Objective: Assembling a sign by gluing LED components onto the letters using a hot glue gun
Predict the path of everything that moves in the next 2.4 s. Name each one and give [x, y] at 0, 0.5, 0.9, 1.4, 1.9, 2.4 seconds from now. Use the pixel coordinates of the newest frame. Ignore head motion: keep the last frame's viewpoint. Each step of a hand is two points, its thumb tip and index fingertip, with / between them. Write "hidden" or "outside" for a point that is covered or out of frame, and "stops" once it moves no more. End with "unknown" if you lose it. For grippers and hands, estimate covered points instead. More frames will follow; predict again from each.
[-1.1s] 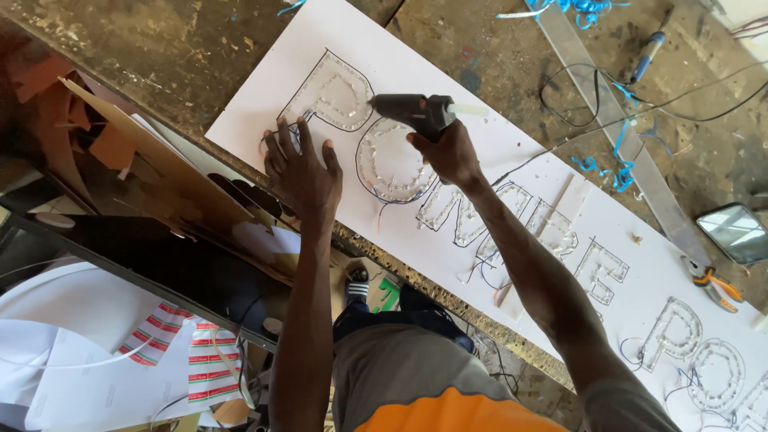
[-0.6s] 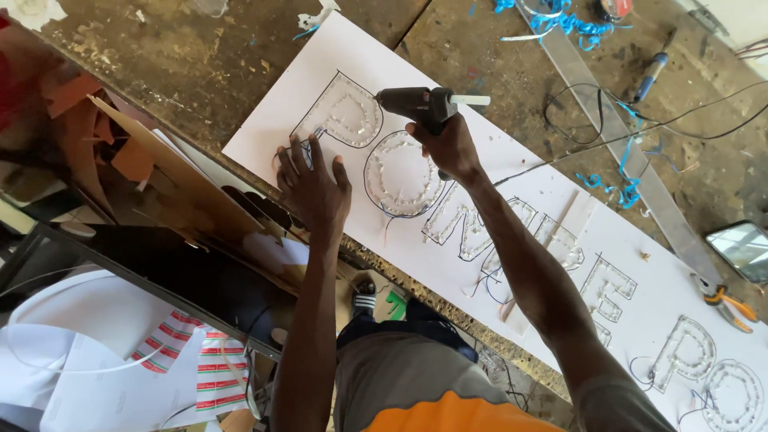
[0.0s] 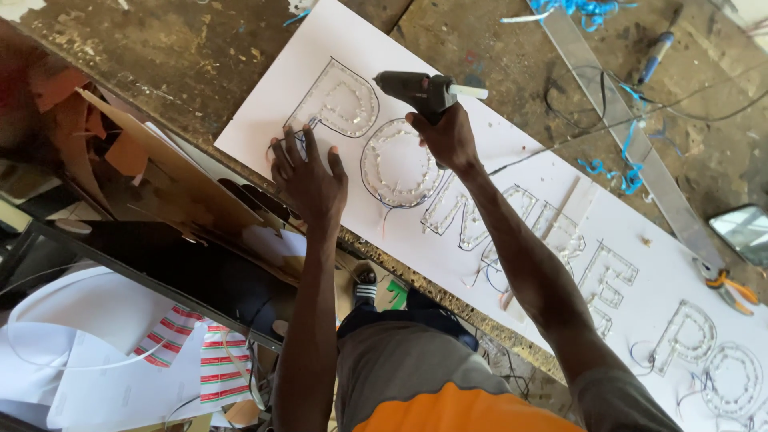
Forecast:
black hot glue gun: [422, 91] [428, 139] [425, 143] [407, 138] [372, 122] [344, 108]
left hand: [334, 149]/[308, 128] [335, 151]/[309, 129] [335, 151]/[309, 130] [309, 160]/[285, 140] [311, 162]/[278, 139] [308, 160]/[289, 138]
right hand: [412, 121]/[420, 120] [413, 160]/[422, 161] [422, 166]/[428, 168] [393, 172]/[399, 169] [362, 142]/[373, 153] [336, 129]/[343, 127]

